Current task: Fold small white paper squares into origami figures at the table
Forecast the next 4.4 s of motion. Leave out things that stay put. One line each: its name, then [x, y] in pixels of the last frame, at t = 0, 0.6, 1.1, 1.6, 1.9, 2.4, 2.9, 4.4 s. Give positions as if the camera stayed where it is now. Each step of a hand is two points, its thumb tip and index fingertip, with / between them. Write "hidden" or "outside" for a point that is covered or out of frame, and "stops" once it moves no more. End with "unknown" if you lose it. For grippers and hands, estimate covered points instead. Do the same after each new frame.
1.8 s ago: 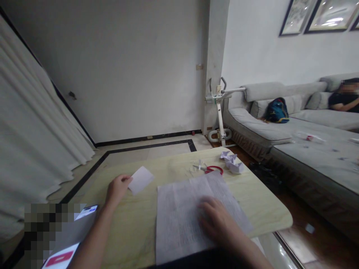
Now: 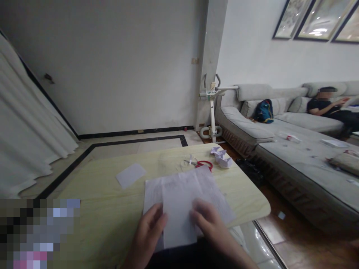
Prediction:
small white paper square: [179, 219] [172, 215] [173, 213] [176, 222] [176, 222] [180, 223] [180, 216] [179, 221]
left hand: [169, 214]/[169, 212] [160, 211]/[159, 211] [161, 210]/[161, 217] [166, 211]/[165, 215] [169, 213]/[167, 224] [176, 208]/[178, 217] [177, 212]/[179, 210] [177, 207]/[173, 219]

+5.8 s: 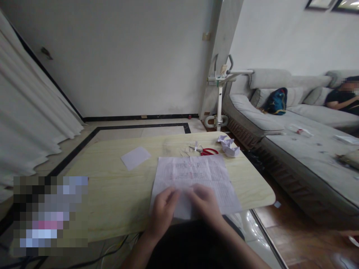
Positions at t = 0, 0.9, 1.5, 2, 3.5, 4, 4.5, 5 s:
small white paper square: [183, 205] [183, 205] [183, 204] [182, 205] [184, 213] [186, 205] [187, 201] [188, 201]
left hand: [180, 190]/[180, 200] [181, 191]/[180, 200] [180, 190]/[180, 198] [179, 190]/[178, 200] [179, 195]/[177, 209] [181, 195]/[180, 189] [181, 196]/[182, 185] [181, 200]/[184, 187]
right hand: [186, 189]/[189, 199] [187, 189]/[189, 198] [187, 190]/[189, 197] [188, 188]/[190, 198] [191, 192]/[197, 205] [194, 189]/[201, 202] [193, 189]/[197, 200] [195, 192]/[190, 184]

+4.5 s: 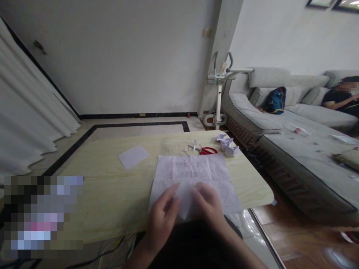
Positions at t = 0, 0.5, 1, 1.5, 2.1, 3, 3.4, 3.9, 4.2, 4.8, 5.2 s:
small white paper square: [185, 201] [186, 202] [188, 207] [187, 205] [185, 202] [184, 201] [184, 206] [189, 226] [191, 226] [188, 224] [186, 219]
left hand: [179, 196]/[180, 185] [180, 201]/[183, 187] [180, 206]/[186, 192] [179, 203]/[184, 191] [178, 197]/[179, 198] [177, 196]/[180, 199] [178, 197]/[180, 196] [184, 204]/[187, 205] [186, 204]/[189, 212] [183, 202]/[185, 206] [179, 199]/[182, 203]
right hand: [192, 189]/[195, 200] [193, 192]/[189, 184] [193, 195]/[189, 189] [190, 193]/[193, 202] [191, 193]/[200, 203] [190, 192]/[196, 203] [189, 196]/[197, 208] [192, 204]/[197, 216] [191, 206]/[196, 217] [188, 205]/[191, 216] [188, 203]/[190, 212]

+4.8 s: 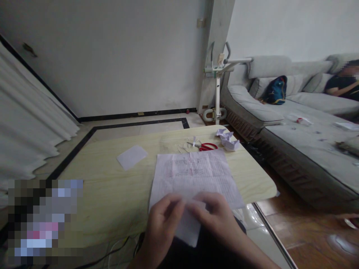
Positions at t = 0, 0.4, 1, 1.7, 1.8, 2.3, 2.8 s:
small white paper square: [189, 223] [187, 218] [185, 216] [181, 205] [181, 204] [181, 196] [179, 199]
left hand: [183, 201]/[186, 205] [179, 198]/[182, 202] [179, 196]/[181, 206] [176, 192]/[170, 210] [175, 191]/[170, 209] [176, 188]/[170, 204] [174, 190]/[174, 201]
right hand: [188, 204]/[192, 215] [189, 202]/[191, 211] [189, 195]/[196, 210] [186, 194]/[195, 211] [185, 194]/[195, 210] [186, 196]/[189, 210] [186, 196]/[188, 209]

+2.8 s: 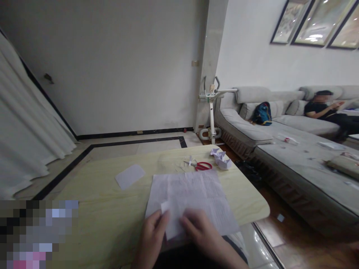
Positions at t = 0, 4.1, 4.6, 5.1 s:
small white paper square: [174, 219] hidden [179, 209] [181, 216]

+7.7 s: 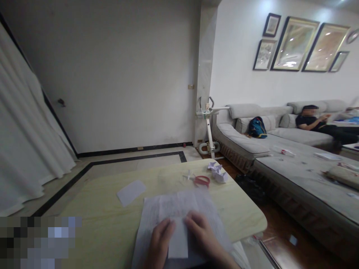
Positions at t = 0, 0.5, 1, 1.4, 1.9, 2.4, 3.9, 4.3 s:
small white paper square: [178, 238] [179, 237] [179, 230] [179, 227] [178, 224] [178, 222] [177, 218] [181, 226]

